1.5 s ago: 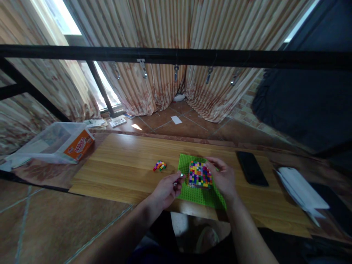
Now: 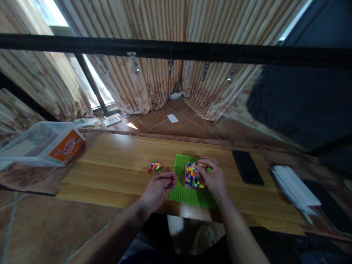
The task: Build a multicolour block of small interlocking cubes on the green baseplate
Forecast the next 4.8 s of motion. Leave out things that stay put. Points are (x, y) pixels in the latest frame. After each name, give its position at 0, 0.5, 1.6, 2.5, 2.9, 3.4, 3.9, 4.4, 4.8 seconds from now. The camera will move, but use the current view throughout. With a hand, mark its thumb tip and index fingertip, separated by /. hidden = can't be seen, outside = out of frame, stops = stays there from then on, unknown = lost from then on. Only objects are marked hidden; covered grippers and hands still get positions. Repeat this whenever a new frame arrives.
few small purple and white cubes: (171, 182) (173, 181) (179, 186) (162, 183) (157, 179) (146, 179) (135, 183) (123, 189) (131, 186)
left hand: (173, 180)/(175, 175) (174, 174)/(179, 174) (184, 180)/(185, 177) (169, 174)/(169, 171) (163, 171)/(164, 168) (154, 170)/(156, 166) (139, 173)/(141, 172) (129, 181)/(132, 177) (137, 178)/(140, 175)
right hand: (196, 165)/(197, 163) (195, 166)/(195, 163) (184, 178)/(179, 179) (201, 167)/(199, 167) (200, 166)/(199, 167) (198, 166)/(198, 165) (166, 168)/(169, 161) (145, 167)/(149, 168) (148, 165)/(153, 168)

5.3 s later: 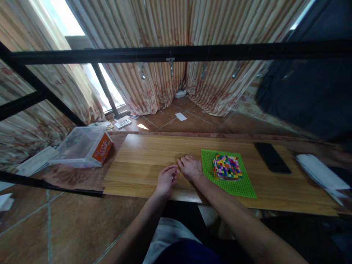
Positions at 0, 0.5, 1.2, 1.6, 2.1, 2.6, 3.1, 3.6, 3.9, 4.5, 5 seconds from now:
bunch of loose multicolour cubes: hidden hidden (184, 161) hidden hidden hidden hidden hidden (185, 182) (186, 186) (182, 191)
small white cube: hidden hidden hidden hidden (194, 179) (194, 179) (194, 179) (201, 171) (193, 171) (190, 171) (183, 179)
small orange cube: hidden hidden (159, 145) (159, 145) (159, 145) (161, 150) (162, 155) (164, 161) hidden hidden hidden
left hand: (178, 169)/(178, 167) (179, 167)/(179, 165) (180, 157)/(183, 157) unknown
right hand: (179, 160)/(182, 164) (181, 157)/(184, 163) (191, 148)/(189, 159) (175, 153)/(173, 159) (196, 163)/(195, 166) (201, 181)/(206, 181) (197, 178)/(199, 178) (201, 169)/(200, 176) (196, 170)/(194, 174) (193, 174)/(189, 168) (187, 183)/(182, 177)

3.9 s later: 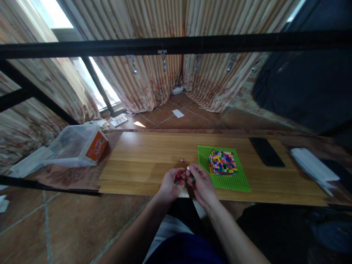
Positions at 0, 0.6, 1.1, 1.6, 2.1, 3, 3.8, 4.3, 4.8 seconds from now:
bunch of loose multicolour cubes: (180, 178) (181, 182) (178, 188) (171, 181) (173, 181) (177, 181) hidden hidden hidden
small white cube: (188, 168) (184, 167) (179, 176) (176, 172) (178, 172) (181, 173) (235, 159) (234, 159) (233, 154)
left hand: (182, 171)/(184, 170) (185, 169)/(186, 173) (179, 173)/(181, 182) (175, 169)/(176, 176) (178, 171)/(176, 175) (182, 170)/(180, 177) (232, 155)/(231, 163) (236, 156)/(231, 166) (219, 162)/(213, 169)
right hand: (190, 166)/(189, 170) (188, 171)/(184, 165) (182, 180)/(178, 174) (191, 165)/(188, 167) (237, 158)/(233, 156) (227, 152)/(225, 150) (239, 163)/(233, 158) (240, 159)/(234, 160) (235, 154)/(230, 154)

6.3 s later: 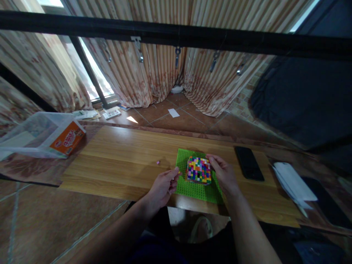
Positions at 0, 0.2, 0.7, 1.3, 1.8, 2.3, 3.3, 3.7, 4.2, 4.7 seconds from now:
small pink cube: (158, 162) (158, 162) (158, 162) (158, 162) (158, 162) (158, 161) (171, 166) (178, 168) (188, 172) (214, 162)
left hand: (180, 169)/(177, 177) (179, 169)/(177, 177) (182, 170)/(179, 179) (194, 169)/(193, 179) (179, 164)/(180, 169) (160, 162)/(159, 162) (167, 164)/(165, 165) (179, 166)/(178, 171) (190, 170)/(186, 177) (174, 169)/(176, 171)
right hand: (209, 158)/(205, 157) (206, 159)/(202, 158) (205, 159)/(202, 156) (197, 176)/(192, 172) (216, 164)/(215, 164) (210, 163)/(209, 162) (206, 163)/(208, 159) (212, 165)/(209, 162) (191, 175)/(187, 170) (214, 164)/(211, 163)

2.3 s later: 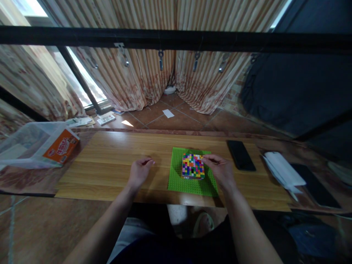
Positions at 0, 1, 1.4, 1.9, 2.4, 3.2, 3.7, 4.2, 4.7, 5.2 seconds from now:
bunch of loose multicolour cubes: hidden hidden hidden hidden (161, 177) (155, 177) (155, 177) (154, 177) (159, 177) (168, 178)
small pink cube: (153, 161) (165, 164) (172, 166) (181, 168) (205, 157) (204, 158) hidden hidden hidden hidden
left hand: (155, 161)/(155, 162) (162, 163)/(160, 164) (172, 163)/(172, 169) (182, 166)/(179, 173) (168, 167)/(170, 169) (160, 172)/(162, 167) (160, 168)/(163, 168) (157, 166)/(162, 168) (158, 165)/(167, 166) (165, 164)/(177, 165)
right hand: (202, 159)/(202, 158) (199, 158)/(201, 155) (203, 160)/(201, 157) (184, 171)/(180, 167) (205, 159)/(203, 158) (203, 159)/(202, 158) (204, 158)/(204, 156) (202, 158)/(202, 156) (205, 156)/(205, 155) (180, 178)/(174, 174)

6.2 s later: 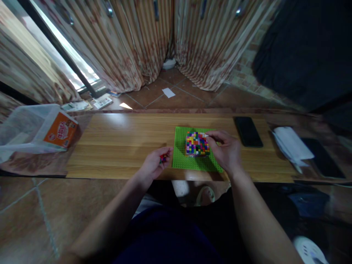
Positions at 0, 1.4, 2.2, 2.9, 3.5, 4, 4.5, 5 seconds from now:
bunch of loose multicolour cubes: (163, 158) hidden hidden (175, 151) (176, 155) (173, 155) (171, 154) (168, 154)
left hand: (170, 150)/(172, 150) (186, 143)/(193, 138) (186, 145)/(192, 138) (176, 136)/(184, 144) (176, 135)/(182, 155) (182, 148)/(180, 151) (186, 146)/(182, 152) (172, 146)/(173, 147)
right hand: (208, 138)/(204, 137) (188, 137)/(186, 139) (190, 139)/(186, 140) (189, 142)/(185, 139) (181, 151)/(176, 150) (184, 147)/(181, 147) (188, 146)/(183, 146) (195, 137)/(192, 136)

